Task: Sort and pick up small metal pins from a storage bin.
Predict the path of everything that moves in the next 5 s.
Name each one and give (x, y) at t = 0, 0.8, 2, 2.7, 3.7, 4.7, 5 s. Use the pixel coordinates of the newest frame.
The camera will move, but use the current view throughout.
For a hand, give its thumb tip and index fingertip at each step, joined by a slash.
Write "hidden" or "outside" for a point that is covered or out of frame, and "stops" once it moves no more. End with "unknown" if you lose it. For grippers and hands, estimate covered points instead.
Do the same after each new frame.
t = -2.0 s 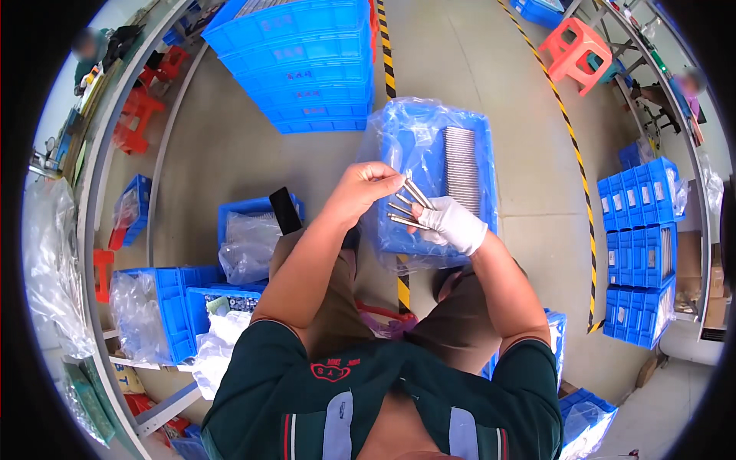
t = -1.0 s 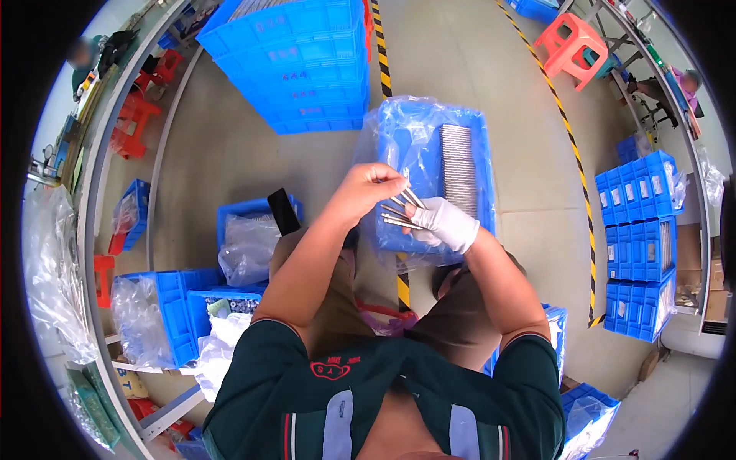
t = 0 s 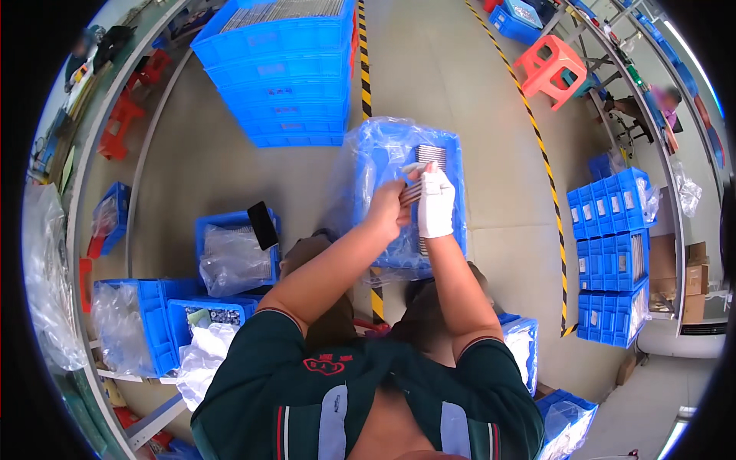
bunch of metal pins: (413, 191) (410, 190) (415, 185) (412, 187) (400, 201) (394, 206) (390, 212)
left hand: (400, 183)/(405, 189) (380, 154)/(381, 165) (394, 179)/(395, 185) (394, 180)/(394, 181) (391, 183)/(393, 185) stops
right hand: (427, 163)/(412, 175) (406, 194)/(397, 203) (412, 191)/(414, 194) (409, 191)/(412, 196) (400, 198)/(401, 212) (395, 205)/(397, 219) (390, 210)/(395, 226)

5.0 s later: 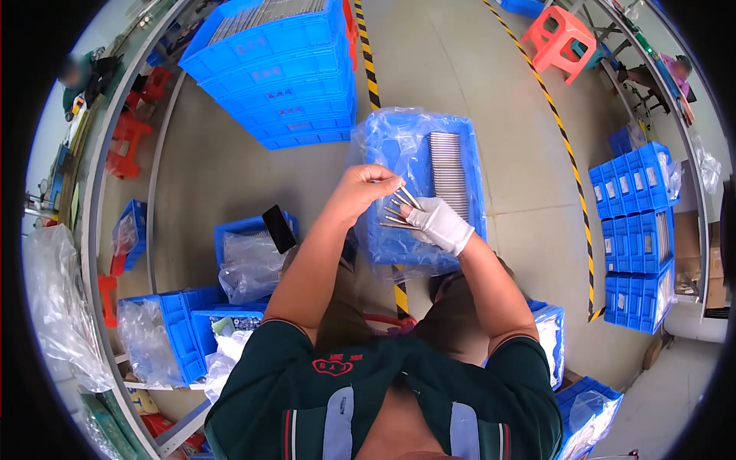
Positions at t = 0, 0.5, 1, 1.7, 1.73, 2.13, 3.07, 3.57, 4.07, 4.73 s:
bunch of metal pins: (403, 209) (401, 213) (449, 176) (451, 161) (450, 161) (450, 159) (450, 160) hidden hidden hidden
left hand: (399, 181)/(401, 183) (411, 178)/(416, 186) (387, 150)/(396, 161) (387, 152)/(397, 163) (386, 152)/(396, 163) (385, 151)/(395, 162) (386, 151)/(396, 161) (382, 155)/(390, 166) (383, 154)/(391, 165) (385, 159)/(386, 168)
right hand: (402, 207)/(409, 223) (396, 227)/(402, 229) (443, 177)/(437, 172) (453, 160)/(451, 161) (453, 160)/(452, 162) (454, 155)/(454, 157) (457, 157)/(459, 160) (432, 172)/(430, 162) (445, 171)/(440, 163) (505, 369)/(504, 363)

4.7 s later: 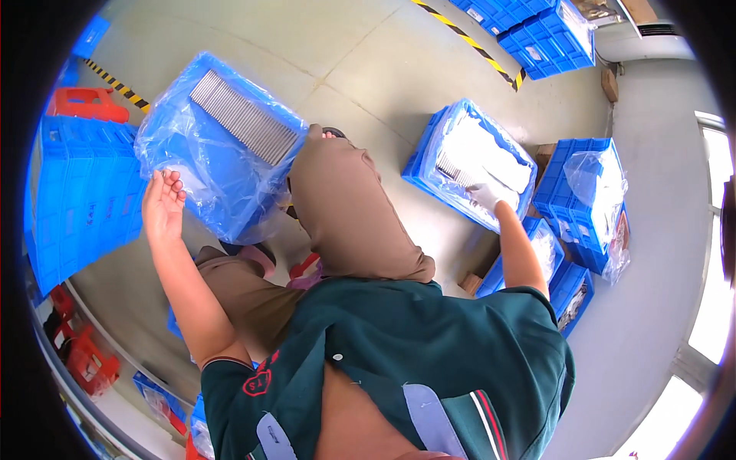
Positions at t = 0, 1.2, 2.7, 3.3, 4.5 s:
bunch of metal pins: hidden (468, 182) (313, 68) (176, 148) (179, 155)
left hand: (159, 164)/(169, 165) (164, 166)/(174, 169) (173, 149)/(188, 151) (152, 167)/(163, 163) (153, 170)/(162, 164)
right hand: (475, 196)/(470, 191) (462, 171)/(465, 163) (308, 71)/(306, 85) (182, 152)/(186, 153) (183, 160)/(186, 159)

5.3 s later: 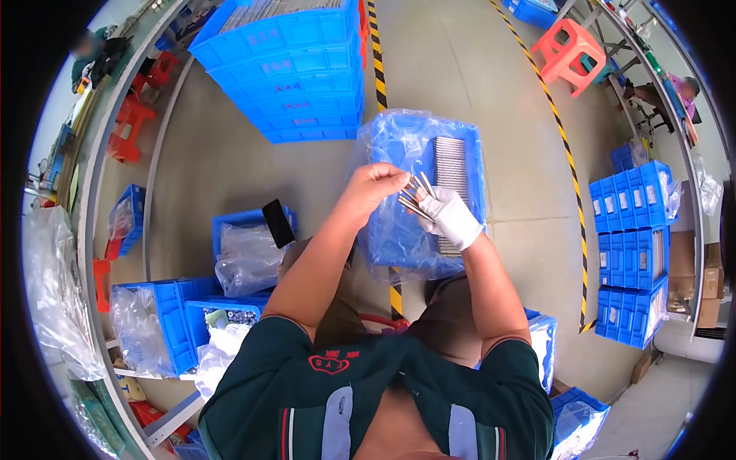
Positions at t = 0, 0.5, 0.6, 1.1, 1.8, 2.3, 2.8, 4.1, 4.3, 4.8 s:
bunch of metal pins: (417, 197) (417, 194) (413, 198) (414, 201) (410, 208) (438, 172) (427, 186) (428, 180) (427, 180) (422, 184)
left hand: (402, 173)/(406, 177) (404, 175)/(406, 175) (403, 174)/(407, 176) (406, 180)/(409, 184) (407, 182)/(410, 184) (409, 173)/(420, 173) (405, 171)/(409, 176) (399, 167)/(403, 178) stops
right hand: (419, 190)/(415, 210) (415, 191)/(417, 208) (412, 195)/(416, 211) (410, 195)/(416, 214) (407, 201)/(411, 219) (420, 176)/(419, 178) (439, 163)/(425, 166) (427, 185)/(427, 197) (426, 186)/(428, 195) (420, 187)/(421, 198)

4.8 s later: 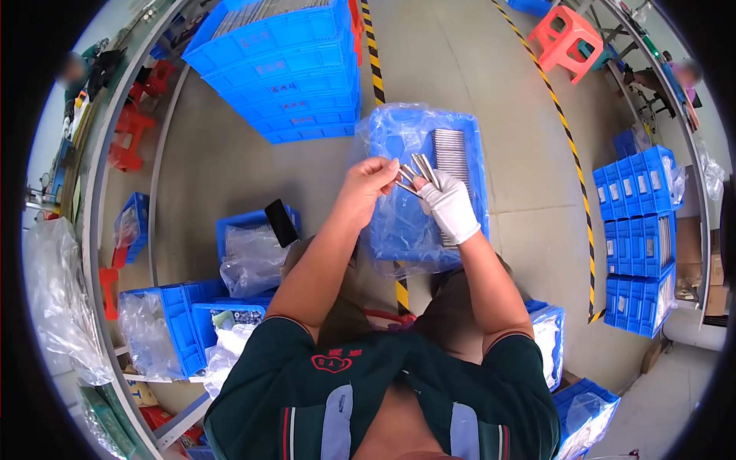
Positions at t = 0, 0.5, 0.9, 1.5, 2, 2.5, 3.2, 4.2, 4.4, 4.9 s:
bunch of metal pins: (419, 176) (419, 178) (418, 182) (413, 192) (409, 196) (404, 198) (402, 203) (446, 144) stops
left hand: (394, 161)/(396, 171) (397, 164)/(400, 167) (401, 171)/(403, 172) (395, 167)/(398, 171) (395, 168)/(399, 170) (395, 176)/(397, 175) (390, 167)/(396, 169) (378, 154)/(389, 162) (382, 153)/(393, 162) unknown
right hand: (417, 180)/(419, 190) (419, 185)/(421, 191) (417, 186)/(419, 193) (418, 185)/(418, 203) (411, 192)/(413, 209) (406, 195)/(410, 210) (403, 207)/(405, 221) (452, 144)/(452, 140) (458, 145)/(457, 145) (459, 144)/(458, 145)

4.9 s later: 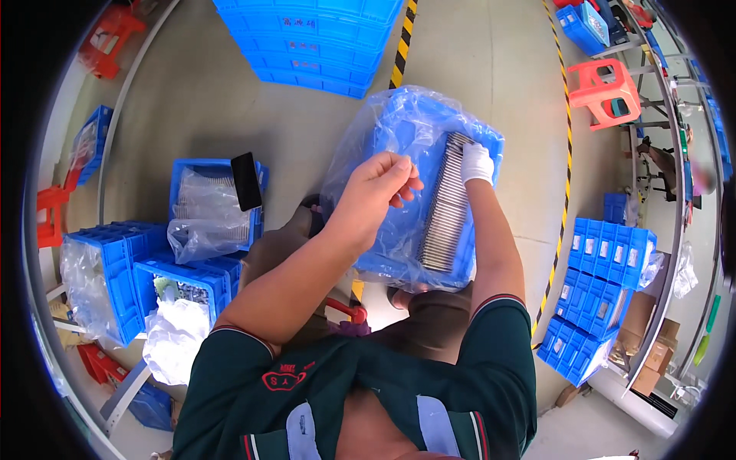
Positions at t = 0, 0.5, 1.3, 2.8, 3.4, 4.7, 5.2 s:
right hand: (469, 152)/(467, 152) (472, 146)/(471, 147) (471, 145)/(469, 146) (458, 173)/(470, 159) (451, 367)/(449, 365) (449, 350)/(454, 349) (442, 364)/(445, 362)

